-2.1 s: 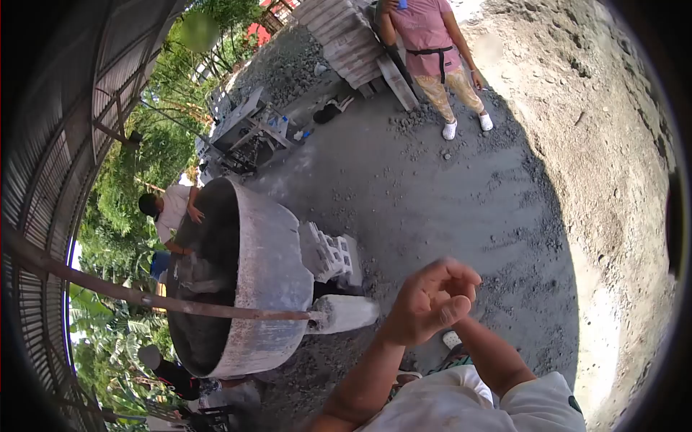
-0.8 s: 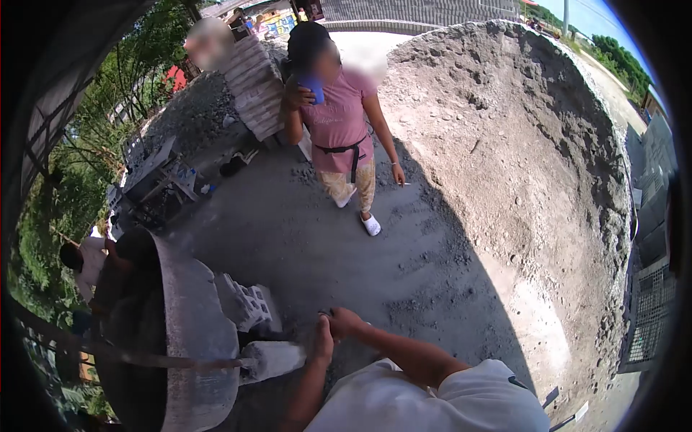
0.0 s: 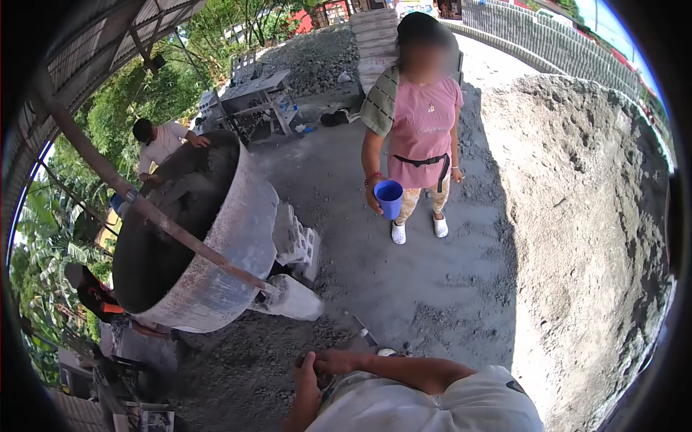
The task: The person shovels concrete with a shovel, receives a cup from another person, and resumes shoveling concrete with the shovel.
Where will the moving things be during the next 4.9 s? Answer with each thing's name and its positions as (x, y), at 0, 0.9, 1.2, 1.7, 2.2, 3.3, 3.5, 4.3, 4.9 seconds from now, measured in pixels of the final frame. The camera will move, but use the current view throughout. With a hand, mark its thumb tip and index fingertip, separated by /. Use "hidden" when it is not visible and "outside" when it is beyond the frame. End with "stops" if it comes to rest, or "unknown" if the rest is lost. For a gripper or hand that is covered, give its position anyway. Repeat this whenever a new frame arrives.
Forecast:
metal shovel with D-handle: (344, 346) (338, 382) (334, 382) (327, 383) (320, 383) outside outside outside (320, 430)
blue plastic cup: (389, 199) (396, 202) (409, 198) (412, 174) (422, 333) hidden hidden hidden hidden
left hand: (309, 353)/(313, 355) (298, 380)/(290, 376) (325, 361)/(321, 361) (320, 344)/(316, 348) (312, 368)/(309, 362) (336, 429)/(332, 421) (336, 431)/(331, 425) (317, 424)/(316, 416) (305, 419)/(303, 413)
right hand: (313, 361)/(311, 364) (390, 231)/(417, 201) (405, 220)/(429, 193) (398, 193)/(423, 166) (364, 376)/(427, 344) unknown

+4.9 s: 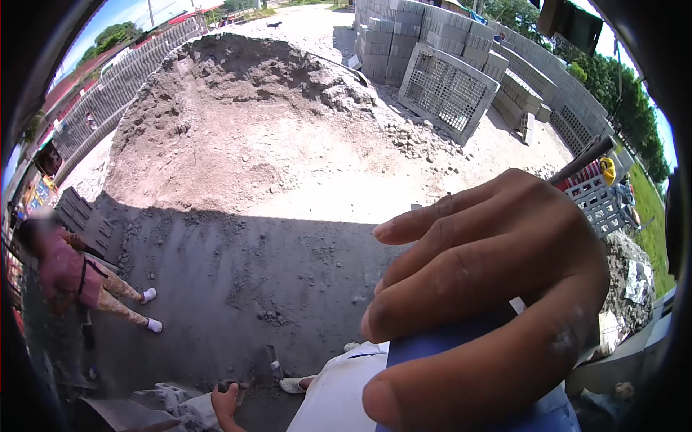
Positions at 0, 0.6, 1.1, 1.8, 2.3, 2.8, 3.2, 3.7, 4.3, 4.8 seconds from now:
metal shovel with D-handle: (255, 376) (247, 382) (233, 386) (200, 401) (187, 404) (178, 396) (174, 382) (175, 386) (198, 381) outside
blue plastic cup: (465, 362) (448, 346) (409, 360) (264, 385) (183, 342) (204, 254) (71, 272) (50, 290) (64, 286) (64, 286)
left hand: (236, 385)/(232, 387) (229, 391)/(226, 393) (208, 403)/(209, 406) (181, 412)/(184, 415) (172, 421)/(178, 426) (168, 416)/(179, 422) (167, 397)/(180, 405) (175, 395)/(190, 400) (174, 378)/(186, 388) outside
right hand: outside/(405, 407) outside (117, 407)/(78, 357) unknown

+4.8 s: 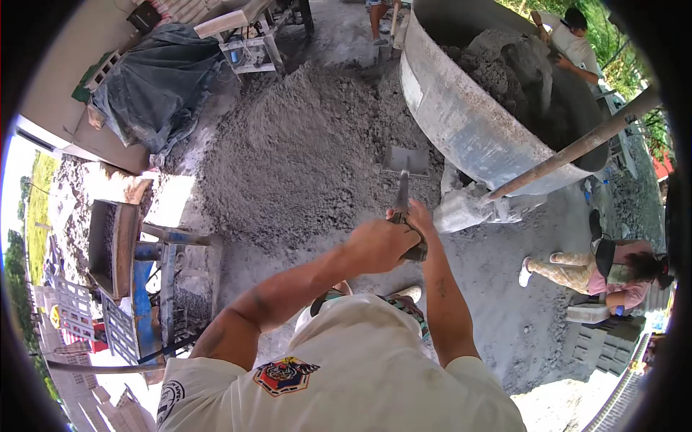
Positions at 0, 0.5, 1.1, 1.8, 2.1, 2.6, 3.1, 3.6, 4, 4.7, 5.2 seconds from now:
metal shovel with D-handle: (403, 192) (382, 152) (387, 108) (402, 167) (423, 188) (439, 200) (409, 202) (378, 150) (386, 85) (441, 267) (400, 156)
left hand: (402, 255)/(409, 240) (387, 187)/(386, 183) (385, 133)/(385, 130) (401, 228)/(396, 212) (421, 252)/(420, 236) (442, 214)/(433, 213) (421, 205)/(419, 212) (387, 148)/(384, 154) (383, 77)/(384, 88) (445, 259)/(443, 264) (417, 191)/(416, 187)
right hand: (410, 201)/(396, 208) (397, 156)/(390, 162) (391, 113)/(388, 113) (403, 213)/(400, 215) (427, 236)/(423, 238) (471, 274)/(464, 276) (441, 303)/(426, 306) (465, 247)/(450, 257) (521, 192)/(512, 200) (503, 366)/(497, 365) (420, 166)/(424, 178)

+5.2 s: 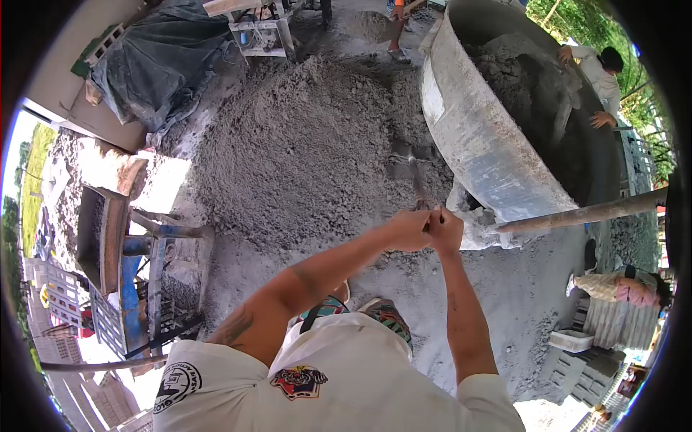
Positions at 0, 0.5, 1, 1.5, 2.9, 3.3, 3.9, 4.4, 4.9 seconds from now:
metal shovel with D-handle: (418, 192) (402, 134) (403, 129) (400, 173) (414, 218) (400, 197) (456, 123) (445, 324) (441, 211)
left hand: (432, 236)/(430, 230) (394, 173)/(391, 172) (403, 160)/(403, 156) (382, 244)/(385, 237) (417, 227)/(413, 232) (410, 204)/(407, 209) (430, 93)/(434, 105) (441, 307)/(440, 309) (456, 240)/(452, 242)
right hand: (439, 207)/(440, 220) (402, 151)/(399, 147) (412, 143)/(414, 135) (390, 232)/(387, 236) (430, 329)/(418, 328) (464, 325)/(447, 330) (572, 299)/(560, 296) (507, 414)/(501, 410) (472, 265)/(472, 276)

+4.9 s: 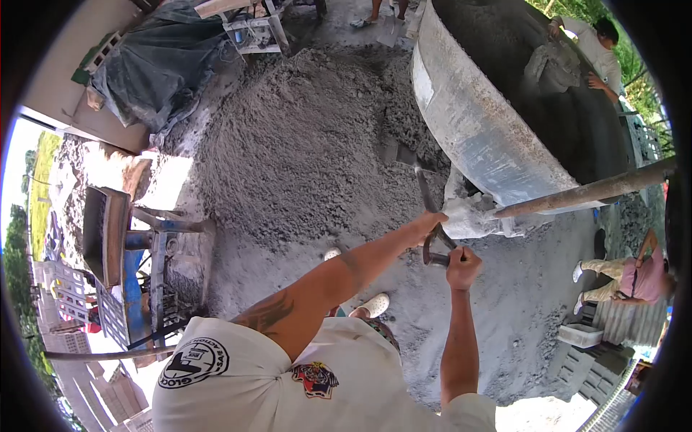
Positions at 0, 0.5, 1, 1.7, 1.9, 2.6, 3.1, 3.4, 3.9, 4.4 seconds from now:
metal shovel with D-handle: (425, 192) (383, 152) (391, 111) (399, 189) (410, 226) (422, 220) (408, 215) (397, 167) (431, 148) (433, 334)
left hand: (443, 223)/(440, 226) (381, 204)/(380, 197) (388, 137)/(382, 134) (376, 274)/(378, 259) (392, 311)/(393, 292) (422, 227)/(416, 233) (413, 228)/(411, 234) (408, 167)/(405, 175) (424, 116)/(424, 130) (432, 308)/(429, 310)
right hand: (459, 249)/(460, 262) (398, 175)/(397, 162) (396, 114)/(394, 108) (386, 257)/(385, 258) (404, 289)/(399, 290) (442, 332)/(429, 332) (430, 350)/(415, 348) (475, 303)/(459, 307) (553, 321)/(530, 326) outside

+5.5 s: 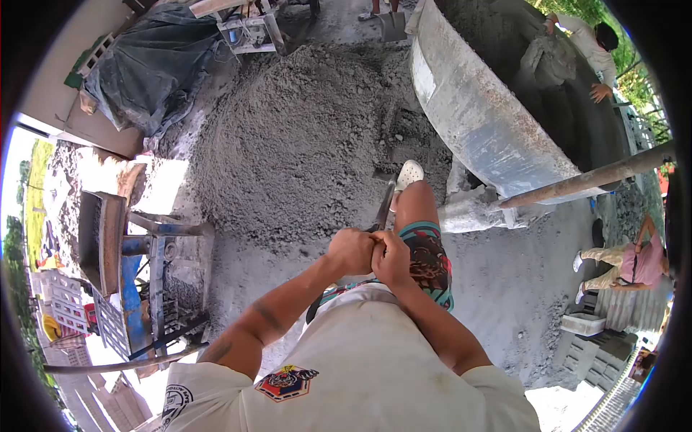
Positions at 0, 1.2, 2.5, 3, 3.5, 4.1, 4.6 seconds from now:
metal shovel with D-handle: (386, 202) (409, 234) (394, 133) (467, 214) (469, 310) (423, 236) (430, 175)
left hand: (372, 252)/(368, 248) (396, 325)/(397, 311) (396, 127)/(393, 134) (469, 188)/(465, 198) (466, 293)/(462, 299) (419, 282)/(416, 275) (439, 205)/(433, 205)
right hand: (381, 235)/(375, 227) (400, 307)/(400, 307) (494, 238)/(478, 245) (536, 345)/(519, 341) (501, 399)/(499, 405) (428, 261)/(428, 261) (447, 189)/(444, 187)

